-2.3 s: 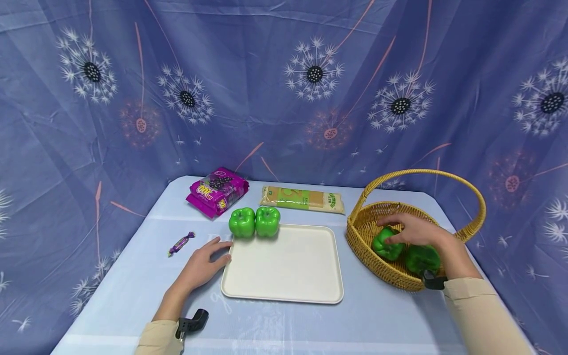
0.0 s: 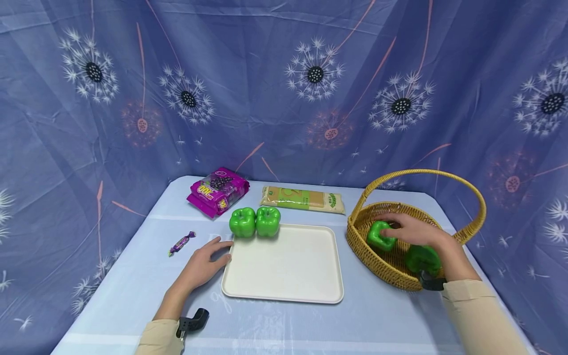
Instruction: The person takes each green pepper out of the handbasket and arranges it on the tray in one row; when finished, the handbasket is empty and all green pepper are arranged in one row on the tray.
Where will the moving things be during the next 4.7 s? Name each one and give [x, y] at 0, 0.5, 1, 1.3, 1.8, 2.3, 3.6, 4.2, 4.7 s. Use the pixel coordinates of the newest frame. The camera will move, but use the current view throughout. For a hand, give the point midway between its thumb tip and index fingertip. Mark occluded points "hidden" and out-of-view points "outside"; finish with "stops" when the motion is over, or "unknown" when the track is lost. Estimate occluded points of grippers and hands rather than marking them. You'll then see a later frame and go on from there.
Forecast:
green bell pepper: [382, 236] [384, 231] [384, 229] [380, 230] [378, 230] [375, 226] [329, 229] [309, 226] [296, 225]
right hand: [379, 227] [381, 227] [382, 224] [380, 224] [381, 224] [377, 221] [328, 228] [307, 224] [294, 223]

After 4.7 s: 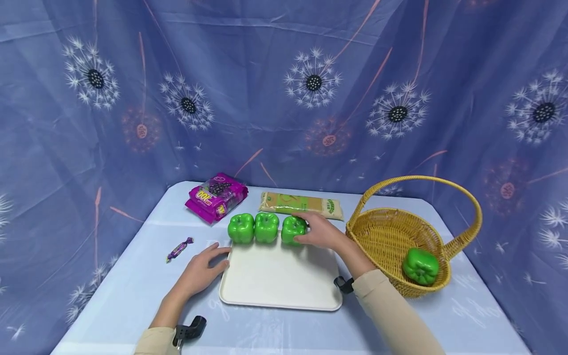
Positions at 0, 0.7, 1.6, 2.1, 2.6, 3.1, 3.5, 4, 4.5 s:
right hand: [292, 228] [290, 226] [293, 226] [302, 225] [325, 223] [351, 222] [368, 220] [390, 220] [405, 230]

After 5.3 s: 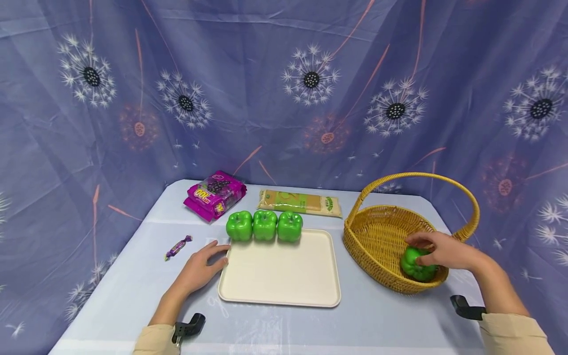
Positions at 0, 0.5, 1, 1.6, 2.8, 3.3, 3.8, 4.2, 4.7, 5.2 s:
green bell pepper: [418, 263] [411, 253] [411, 251] [410, 251] [404, 241] [395, 227] [394, 227] [393, 227] [385, 231] [383, 231]
right hand: [413, 253] [414, 235] [406, 232] [406, 251] [400, 238] [396, 219] [399, 219] [398, 217] [386, 219] [379, 219]

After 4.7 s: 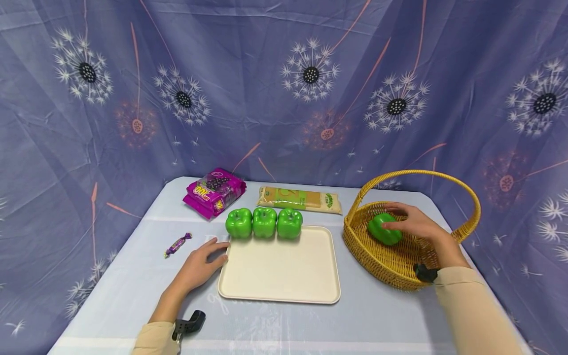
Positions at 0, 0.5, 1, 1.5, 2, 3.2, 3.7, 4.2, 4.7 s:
green bell pepper: [385, 229] [384, 229] [383, 226] [384, 220] [386, 220] [391, 218] [396, 218] [387, 222] [369, 230]
right hand: [386, 216] [379, 216] [384, 219] [385, 217] [383, 216] [386, 210] [390, 210] [383, 215] [362, 227]

